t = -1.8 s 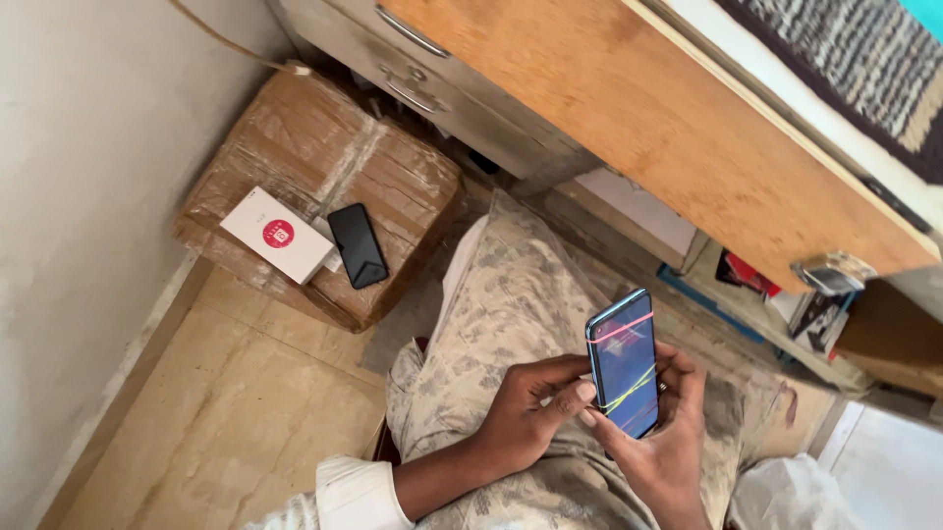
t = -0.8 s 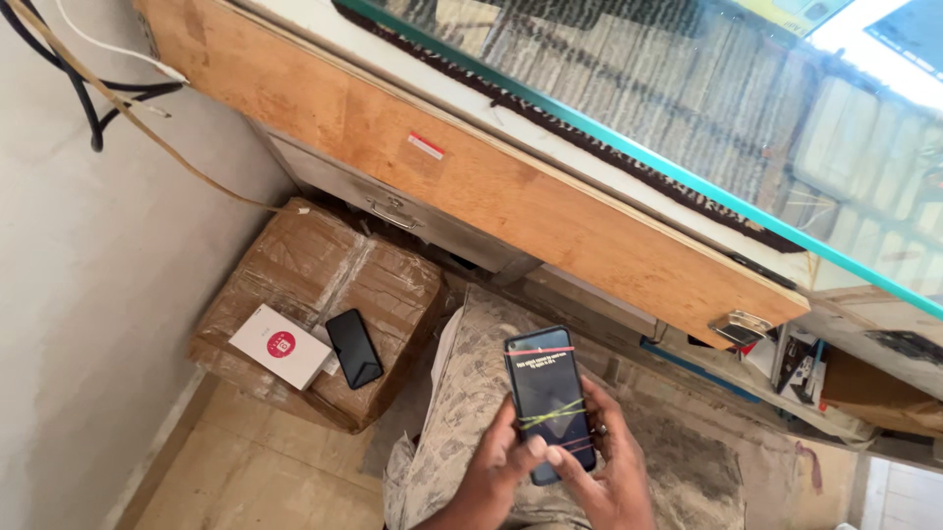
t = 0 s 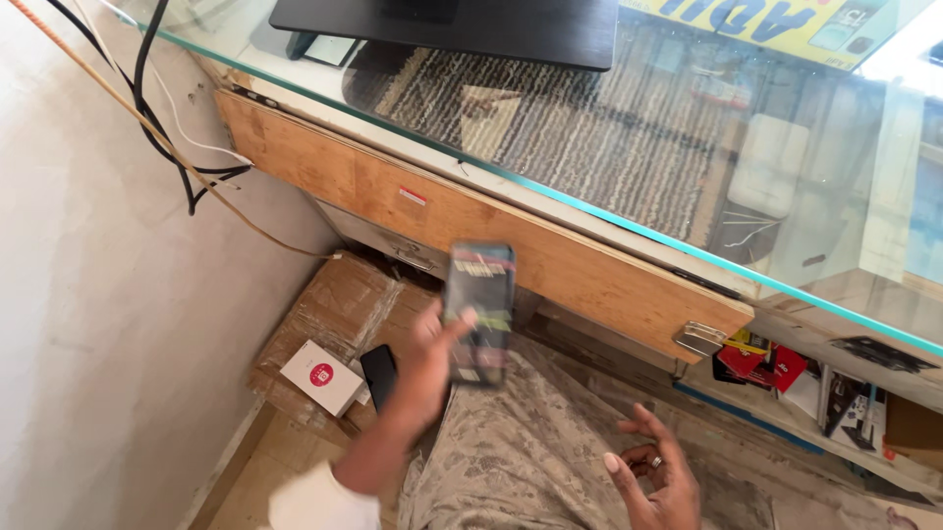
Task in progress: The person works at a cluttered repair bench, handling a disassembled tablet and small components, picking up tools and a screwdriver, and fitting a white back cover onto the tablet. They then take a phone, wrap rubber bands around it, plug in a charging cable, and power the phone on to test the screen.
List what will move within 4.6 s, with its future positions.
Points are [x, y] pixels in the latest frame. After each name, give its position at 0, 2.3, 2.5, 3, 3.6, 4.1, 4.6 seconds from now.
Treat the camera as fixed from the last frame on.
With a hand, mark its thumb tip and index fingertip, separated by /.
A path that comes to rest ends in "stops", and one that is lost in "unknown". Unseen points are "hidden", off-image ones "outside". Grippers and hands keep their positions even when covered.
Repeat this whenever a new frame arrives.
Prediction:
blue smartphone with rubber bands: [480, 314] hidden [331, 183] [469, 385] [578, 457] [573, 440] [609, 407]
tan charging cable: [169, 150] [169, 150] [169, 150] [169, 150] [169, 150] [282, 258] [290, 371]
right hand: [612, 453]/[642, 410] [624, 494]/[660, 447] [605, 480]/[632, 432] [519, 372]/[465, 374] [637, 428]/[573, 404] [645, 417]/[570, 381] [693, 435]/[635, 354]

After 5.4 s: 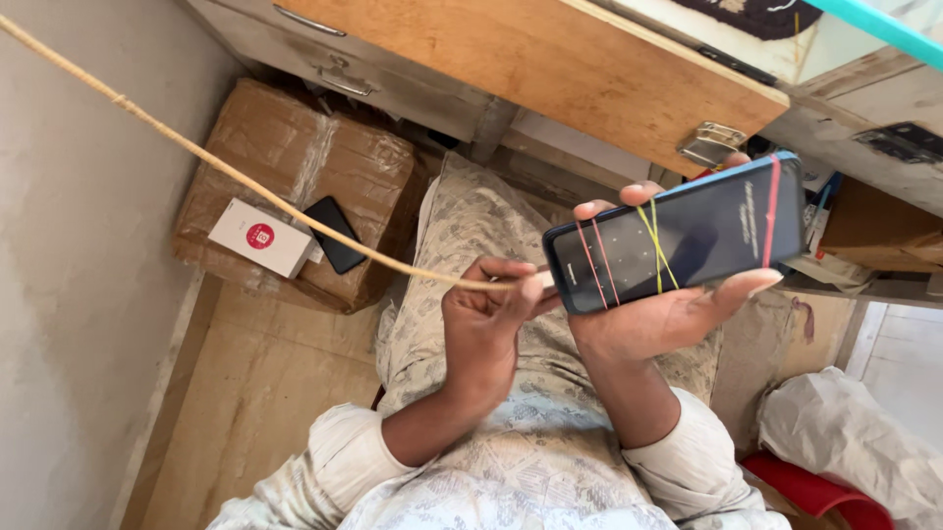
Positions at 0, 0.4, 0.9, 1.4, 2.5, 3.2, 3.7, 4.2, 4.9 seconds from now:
blue smartphone with rubber bands: [675, 234] [643, 224] [581, 212] [545, 184] [536, 186] [414, 120] outside hidden hidden
tan charging cable: [250, 183] [249, 249] [209, 289] [204, 324] [188, 325] outside outside outside hidden
left hand: [535, 288]/[532, 268] [463, 287]/[544, 252] [443, 270]/[542, 192] [438, 271]/[514, 179] [420, 283]/[508, 183] [383, 232]/[421, 123] outside outside outside
right hand: [779, 279]/[727, 178] [778, 239]/[632, 179] [700, 198]/[550, 149] [597, 231]/[579, 161] [594, 244]/[578, 170] [616, 221]/[604, 165] [654, 267]/[651, 221] [660, 275]/[645, 228] [701, 293]/[655, 252]

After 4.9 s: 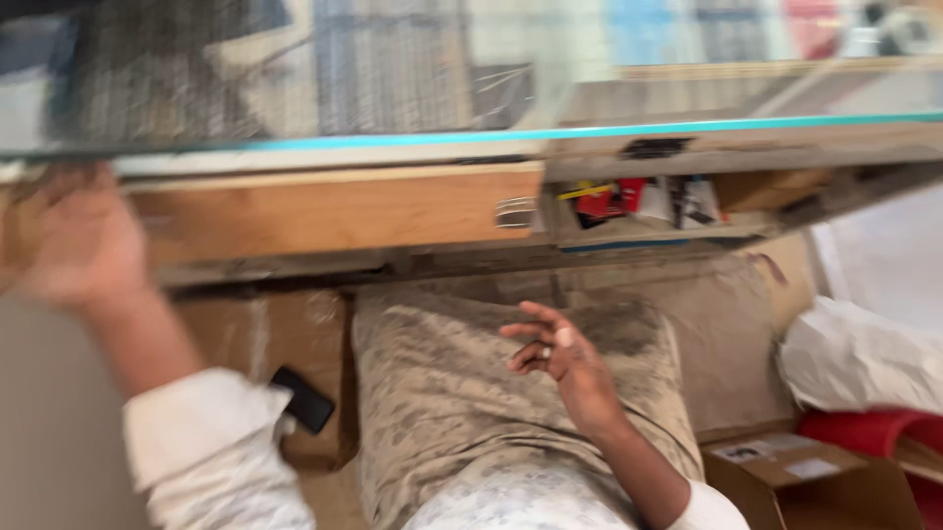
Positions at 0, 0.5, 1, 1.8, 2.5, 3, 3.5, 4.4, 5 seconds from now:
left hand: [1, 241]/[27, 163] [222, 370]/[307, 288] [538, 403]/[561, 378] [932, 300]/[931, 230] outside outside unknown
right hand: [564, 329]/[526, 308] outside outside outside outside unknown

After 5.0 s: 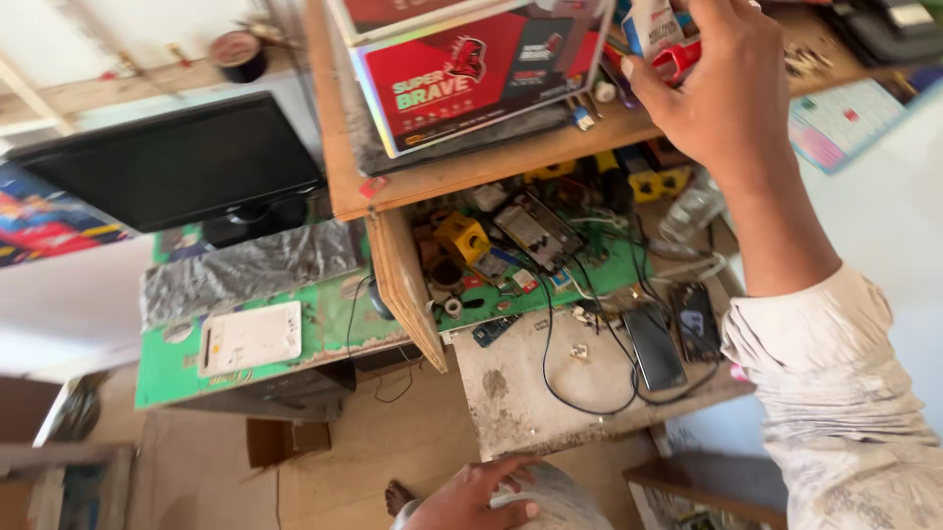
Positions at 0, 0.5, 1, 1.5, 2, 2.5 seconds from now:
black phone case: hidden hidden hidden outside [245, 481] outside
left hand: [530, 509]/[537, 460] [526, 492]/[534, 452] [459, 477]/[478, 445] [427, 466]/[439, 425] outside/[230, 473] outside
right hand: [641, 63]/[668, 8] [671, 57]/[677, 24] unknown

